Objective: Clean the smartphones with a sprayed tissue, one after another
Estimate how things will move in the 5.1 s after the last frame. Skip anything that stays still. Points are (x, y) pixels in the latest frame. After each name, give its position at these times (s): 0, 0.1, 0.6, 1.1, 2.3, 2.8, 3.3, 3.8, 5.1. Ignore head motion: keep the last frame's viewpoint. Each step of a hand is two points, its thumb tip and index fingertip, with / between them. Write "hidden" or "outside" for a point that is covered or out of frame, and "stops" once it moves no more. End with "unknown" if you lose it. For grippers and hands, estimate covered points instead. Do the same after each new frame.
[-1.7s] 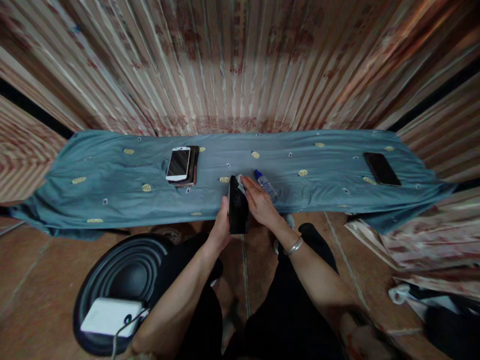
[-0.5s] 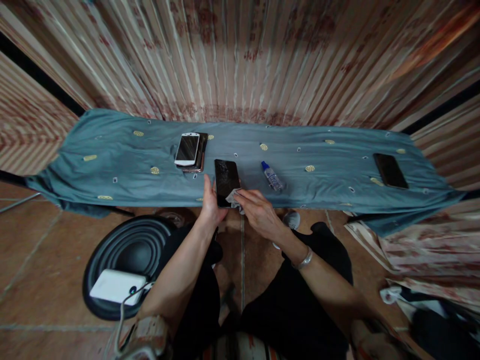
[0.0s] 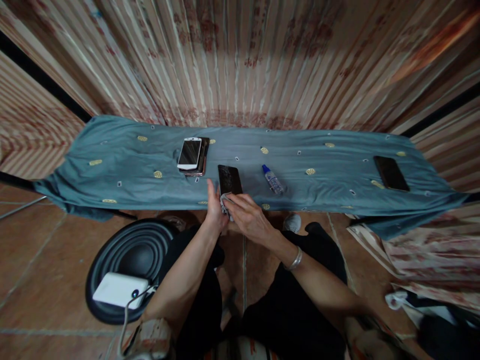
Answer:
black smartphone: (230, 187) (232, 186) (241, 199) (237, 191) (233, 167) (246, 150) (241, 156) stops
white tissue: (225, 204) (226, 203) (231, 176) (238, 172) (248, 184) (255, 165) (250, 170) hidden (238, 175)
left hand: (209, 181)/(234, 181) (211, 183)/(235, 184) (227, 183)/(239, 175) (222, 180)/(238, 172) (217, 156)/(235, 159) (224, 160)/(232, 159) (229, 163)/(233, 164) (236, 167)/(234, 164) (236, 168)/(231, 178)
right hand: (231, 212)/(218, 201) (230, 208)/(217, 199) (238, 182)/(229, 173) (244, 177)/(236, 169) (242, 171)/(242, 176) (248, 149)/(251, 159) (246, 159)/(248, 169) (251, 162)/(249, 167) (260, 176)/(263, 169)

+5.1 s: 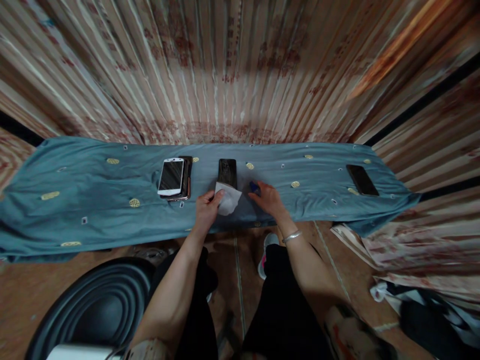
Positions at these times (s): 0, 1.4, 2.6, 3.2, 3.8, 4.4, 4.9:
white tissue: (227, 198) (225, 195) (223, 204) (225, 215) (219, 219) (211, 215) (228, 206)
small spray bottle with blue cap: (258, 193) (242, 209) (243, 217) (256, 198) (262, 201) stops
left hand: (225, 191)/(221, 201) (228, 205)/(231, 191) (231, 214)/(231, 201) (224, 226)/(223, 207) (217, 230)/(218, 214) (217, 220)/(206, 209) (208, 219)/(196, 203)
right hand: (249, 193)/(251, 185) (232, 210)/(227, 193) (232, 214)/(226, 199) (254, 201)/(251, 181) (220, 212)/(218, 214) (212, 213)/(209, 215) (231, 196)/(229, 197)

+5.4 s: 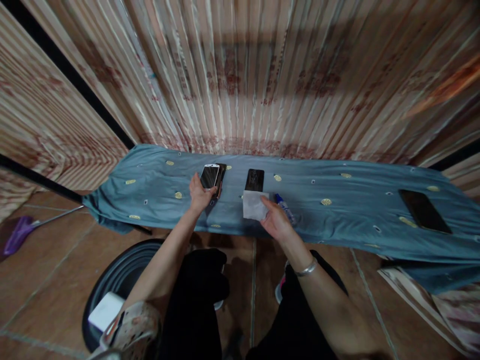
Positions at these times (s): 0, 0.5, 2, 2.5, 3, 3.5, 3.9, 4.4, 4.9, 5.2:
white smartphone: (209, 177) (208, 179) (257, 219) (249, 220) (251, 221) (249, 221) (247, 218) (248, 219) (249, 221) (242, 215)
white tissue: (254, 205) (253, 205) (280, 196) (250, 204) (248, 202) (245, 203) (241, 209) (249, 200) (247, 202) (236, 213)
left hand: (216, 188)/(197, 172) (213, 190)/(198, 173) (244, 208)/(258, 207) (237, 206)/(253, 205) (238, 210)/(255, 205) (237, 208)/(252, 204) (233, 208)/(249, 203) (234, 208)/(251, 202) (233, 209)/(252, 204) (225, 209)/(244, 203)
right hand: (258, 196)/(257, 197) (256, 196)/(254, 198) (277, 196)/(275, 200) (243, 224)/(246, 200) (244, 221)/(245, 198) (245, 219)/(243, 199) (240, 224)/(238, 205) (246, 217)/(250, 195) (244, 219)/(248, 196) (234, 233)/(234, 208)

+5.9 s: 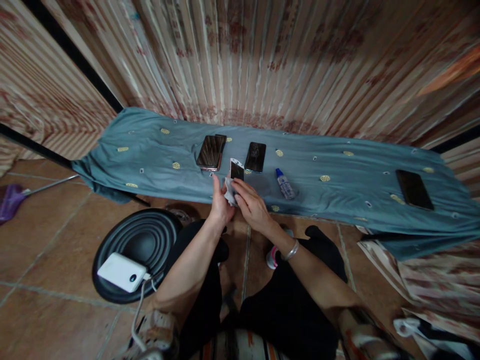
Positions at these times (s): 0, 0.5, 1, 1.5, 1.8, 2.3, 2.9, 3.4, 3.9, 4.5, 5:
white smartphone: (235, 182) (231, 183) (229, 182) (228, 181) (225, 178) (233, 182) (246, 193) (247, 196) (240, 191) (210, 189) (214, 196)
white tissue: (229, 192) (229, 190) (223, 195) (228, 195) (231, 192) (238, 185) (246, 175) (244, 174) (246, 171) (214, 195) (207, 187)
right hand: (237, 196)/(229, 182) (229, 194)/(227, 181) (228, 200)/(220, 188) (231, 203)/(222, 194) (236, 199)/(228, 190) (244, 191)/(238, 179) (251, 186)/(244, 169) (252, 185)/(245, 169) (250, 182)/(246, 165) (221, 210)/(209, 195) (211, 208)/(196, 194)

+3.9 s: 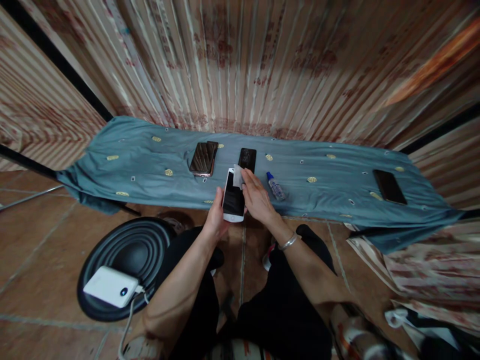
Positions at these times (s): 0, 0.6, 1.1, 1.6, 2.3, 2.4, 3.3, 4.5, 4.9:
white smartphone: (234, 195) (204, 194) (209, 201) (224, 206) (225, 193) (220, 192) (217, 191) (233, 199) (239, 205)
white tissue: (239, 176) (209, 200) (202, 193) (216, 185) (230, 195) (226, 201) (223, 208) (223, 193) (229, 184)
left hand: (221, 187)/(237, 182) (186, 188)/(204, 181) (191, 198)/(207, 191) (212, 198)/(223, 189) (209, 187)/(228, 185) (204, 187)/(222, 185) (196, 186)/(217, 183) (218, 194)/(233, 188) (228, 196)/(240, 189)
right hand: (243, 186)/(239, 170) (216, 214)/(203, 200) (206, 213)/(191, 200) (223, 192)/(214, 175) (238, 201)/(230, 188) (236, 207)/(227, 194) (231, 210)/(221, 206) (229, 201)/(221, 190) (235, 190)/(229, 178)

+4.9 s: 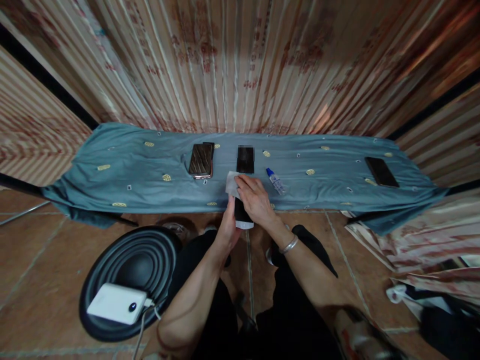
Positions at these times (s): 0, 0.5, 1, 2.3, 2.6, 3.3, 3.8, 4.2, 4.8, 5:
white smartphone: (244, 204) (235, 198) (238, 203) hidden hidden (231, 198) (224, 194) (228, 196) (235, 198) (237, 197)
white tissue: (233, 184) (222, 192) (231, 180) (226, 187) (234, 181) (235, 185) (230, 204) (233, 211) (228, 214) (229, 213)
left hand: (232, 196)/(243, 187) (224, 194)/(232, 188) (228, 194)/(237, 187) unknown
right hand: (239, 189)/(231, 178) (232, 202)/(220, 191) (241, 187)/(232, 173) (234, 205)/(221, 193) (243, 190)/(233, 175) (244, 196)/(235, 184) (242, 213)/(229, 200) (244, 219)/(232, 207) (237, 223)/(224, 217) (237, 220)/(223, 211)

